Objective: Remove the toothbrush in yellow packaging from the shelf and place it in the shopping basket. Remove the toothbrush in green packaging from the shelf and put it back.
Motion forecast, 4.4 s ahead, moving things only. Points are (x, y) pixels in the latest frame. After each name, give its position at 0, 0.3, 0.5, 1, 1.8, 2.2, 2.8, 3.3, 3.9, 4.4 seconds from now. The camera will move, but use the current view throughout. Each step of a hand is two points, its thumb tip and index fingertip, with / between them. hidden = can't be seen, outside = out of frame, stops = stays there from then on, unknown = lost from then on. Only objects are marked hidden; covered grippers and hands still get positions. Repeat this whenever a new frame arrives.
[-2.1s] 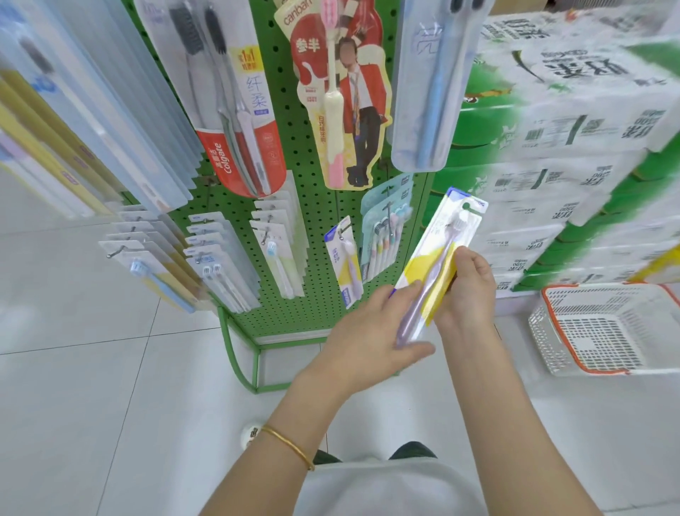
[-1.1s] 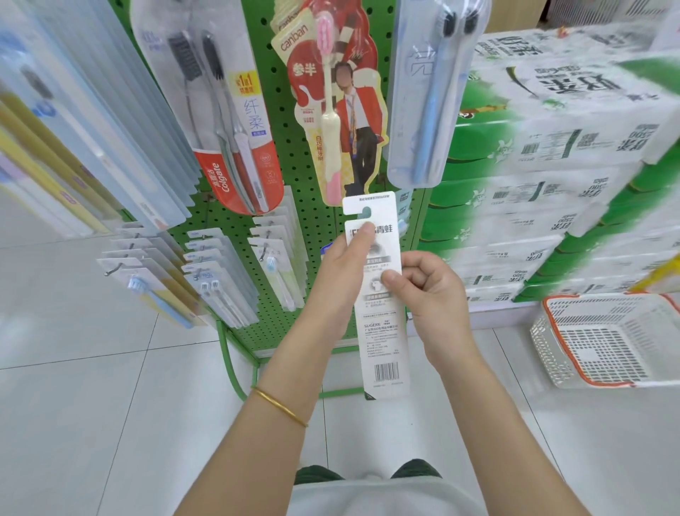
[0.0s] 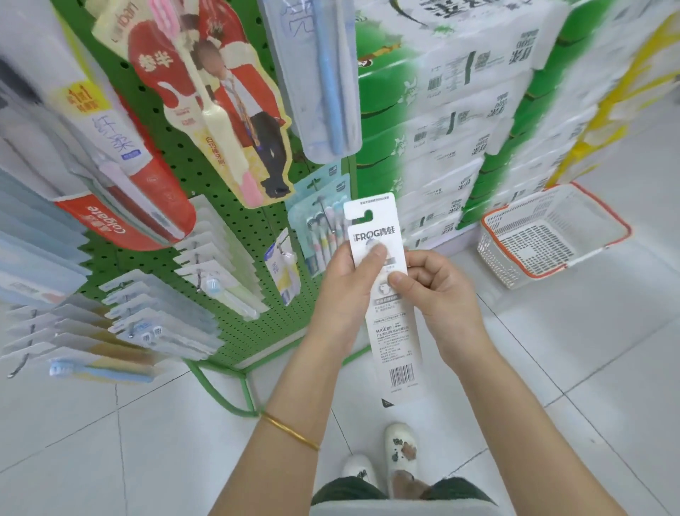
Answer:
toothbrush in yellow packaging: (386, 300) (475, 294) (541, 258) (644, 195) (624, 164) (570, 216) (505, 261) (512, 258) (512, 258) hidden
left hand: (377, 249)/(382, 242) (461, 244)/(464, 242) (522, 214)/(526, 215) (615, 181)/(616, 183) (617, 162)/(615, 165) (556, 216)/(549, 217) (513, 245)/(512, 243) (569, 218)/(567, 218) (633, 289)/(621, 288) (540, 378)/(523, 370)
right hand: (388, 275)/(386, 261) (473, 276)/(472, 267) (533, 264)/(527, 264) (634, 201)/(633, 198) (634, 174)/(628, 175) (575, 226)/(582, 221) (514, 263)/(512, 265) (578, 236)/(570, 235) (615, 267)/(614, 270) (522, 330)/(528, 334)

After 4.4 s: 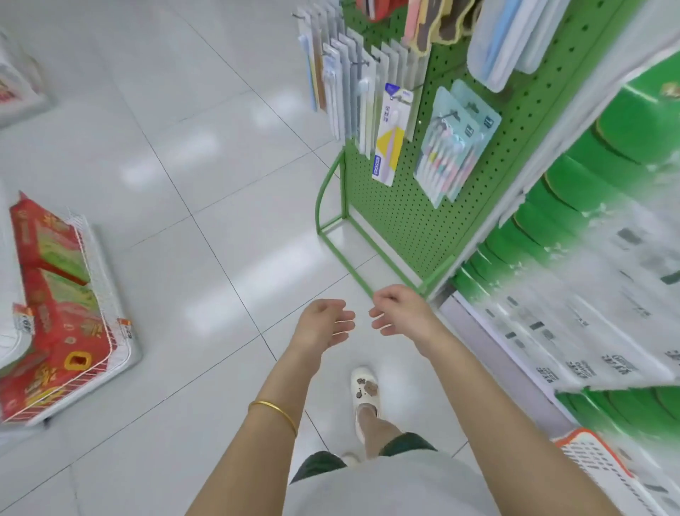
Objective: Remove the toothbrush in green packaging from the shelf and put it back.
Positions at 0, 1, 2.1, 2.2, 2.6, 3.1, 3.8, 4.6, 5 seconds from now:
blue toothbrush in green packaging: (367, 106) (367, 106) (313, 99) (307, 100) (296, 115) (313, 117) (326, 96) (299, 92) (277, 88)
left hand: (337, 312)/(345, 308) (311, 81)/(319, 79) (311, 72)/(316, 72) (314, 72)/(316, 76) (330, 85)/(334, 105) (323, 118)/(335, 119) (296, 147)/(336, 110) (320, 102)/(323, 116) (327, 58)/(328, 65)
right hand: (377, 301)/(374, 305) (354, 102)/(377, 109) (346, 93)/(332, 92) (343, 93)/(328, 93) (335, 103)/(324, 111) (343, 119)/(330, 124) (357, 107)/(341, 113) (329, 110)/(319, 114) (310, 110)/(302, 111)

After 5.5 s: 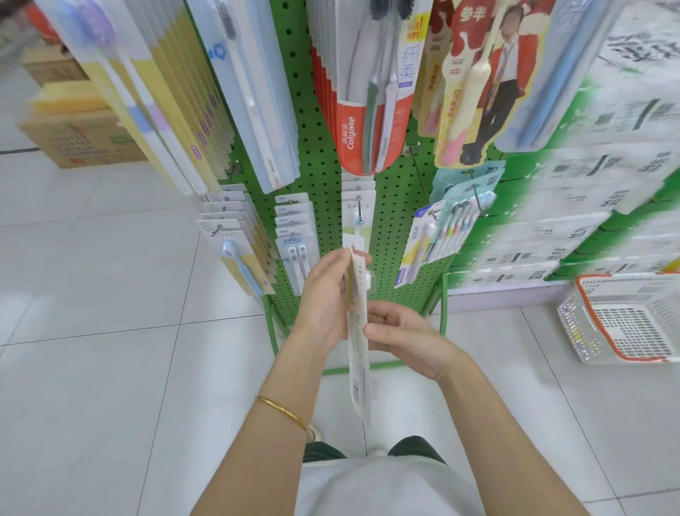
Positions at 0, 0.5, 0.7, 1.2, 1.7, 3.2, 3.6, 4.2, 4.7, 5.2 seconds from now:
blue toothbrush in green packaging: (358, 325) (374, 276) (368, 273) (361, 254) (362, 243) stops
blue toothbrush in green packaging: hidden hidden hidden hidden hidden (400, 271) (416, 308) (423, 288) (442, 269) (455, 260)
left hand: (347, 253)/(364, 254) (326, 253)/(336, 247) (322, 250)/(334, 246) (335, 237)/(342, 228) (344, 236)/(352, 225) (370, 250)/(374, 240) (426, 250)/(426, 266) (432, 261)/(423, 265) (438, 328)/(432, 280) (422, 320)/(436, 268)
right hand: (357, 328)/(343, 308) (355, 278)/(387, 272) (352, 276)/(384, 271) (348, 268)/(375, 258) (392, 207)/(380, 186) (432, 219)/(422, 227) (465, 225)/(458, 227) (442, 257)/(442, 276) (466, 248)/(470, 273) (481, 245)/(467, 264)

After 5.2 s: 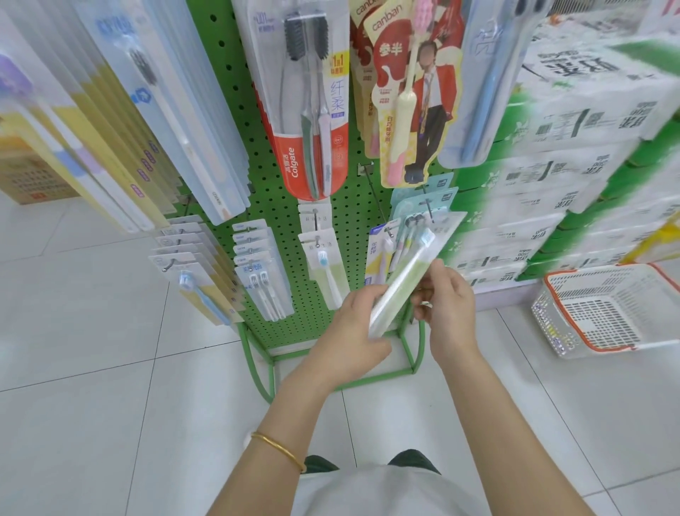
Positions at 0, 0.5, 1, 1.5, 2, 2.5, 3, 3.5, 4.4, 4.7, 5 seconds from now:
blue toothbrush in green packaging: (409, 277) (388, 294) (366, 312) (362, 317) (363, 302) (345, 314) (333, 308) (328, 291) (321, 269) stops
left hand: (383, 339)/(392, 286) (385, 307)/(385, 307) (363, 248)/(351, 251) (353, 248)/(346, 255) (382, 271)/(357, 252) (332, 282)/(343, 275) (312, 284)/(313, 268) (306, 282)/(301, 265) (309, 278)/(303, 260) (309, 271)/(303, 254) (306, 270)/(301, 254)
right hand: (433, 260)/(420, 280) (402, 277)/(404, 287) (377, 295)/(374, 301) (372, 296)/(369, 302) (359, 306)/(367, 305) (355, 279)/(355, 266) (340, 258)/(341, 263) (340, 258)/(339, 261) (348, 249)/(341, 242) (349, 228)/(323, 198) (346, 227)/(325, 215)

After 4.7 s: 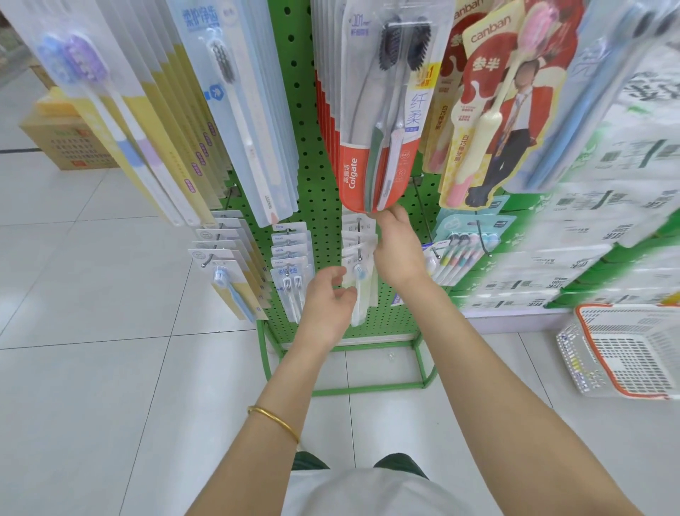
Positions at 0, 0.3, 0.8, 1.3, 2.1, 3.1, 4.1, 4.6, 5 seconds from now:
pink toothbrush in green packaging: hidden hidden hidden hidden (409, 320) (462, 325) (479, 311) (413, 344) (400, 352)
left hand: (348, 284)/(342, 264) (345, 282)/(340, 263) (351, 285)/(345, 265) (358, 286)/(352, 266) (402, 283)/(395, 268) (466, 334)/(464, 302) (446, 358)/(453, 349) (411, 268)/(411, 274) (395, 271)/(401, 278)
right hand: (394, 244)/(370, 208) (390, 242)/(368, 224) (395, 248)/(370, 230) (398, 247)/(373, 228) (467, 285)/(438, 276) (487, 296)/(489, 319) (498, 304)/(488, 318) (431, 327)/(425, 337) (403, 352)/(401, 336)

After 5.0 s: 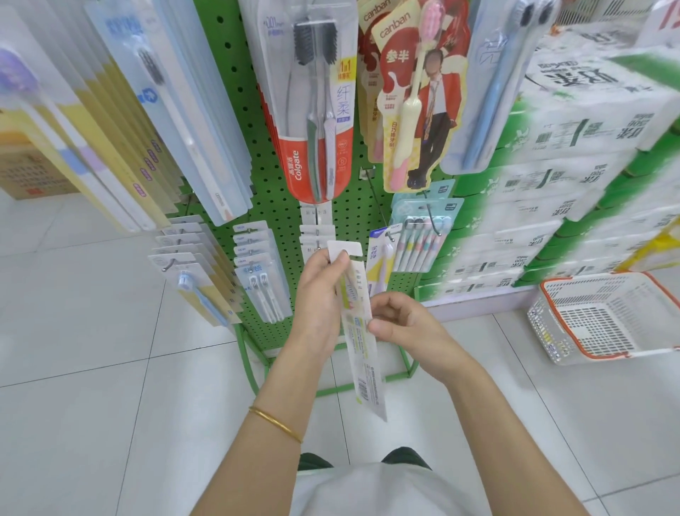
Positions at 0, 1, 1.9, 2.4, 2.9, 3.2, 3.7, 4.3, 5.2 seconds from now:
pink toothbrush in green packaging: (359, 328) (327, 289) (324, 274) stops
green toothbrush in green packaging: hidden hidden hidden hidden (344, 244) (352, 237) (380, 276) (384, 314) (432, 282)
left hand: (347, 253)/(352, 258) (309, 269)/(302, 246) (317, 261)/(302, 234) (311, 259)/(300, 232) (314, 257)/(303, 230) (320, 262)/(308, 234) (339, 259)/(340, 244) (399, 254)/(394, 256) (401, 344)/(396, 283)
right hand: (361, 327)/(361, 314) (311, 293)/(343, 295) (359, 228)/(346, 215) (338, 194)/(331, 200) (347, 202)/(341, 204) (366, 209)/(363, 209) (406, 223)/(399, 224) (413, 251)/(417, 271) (482, 253)/(476, 270)

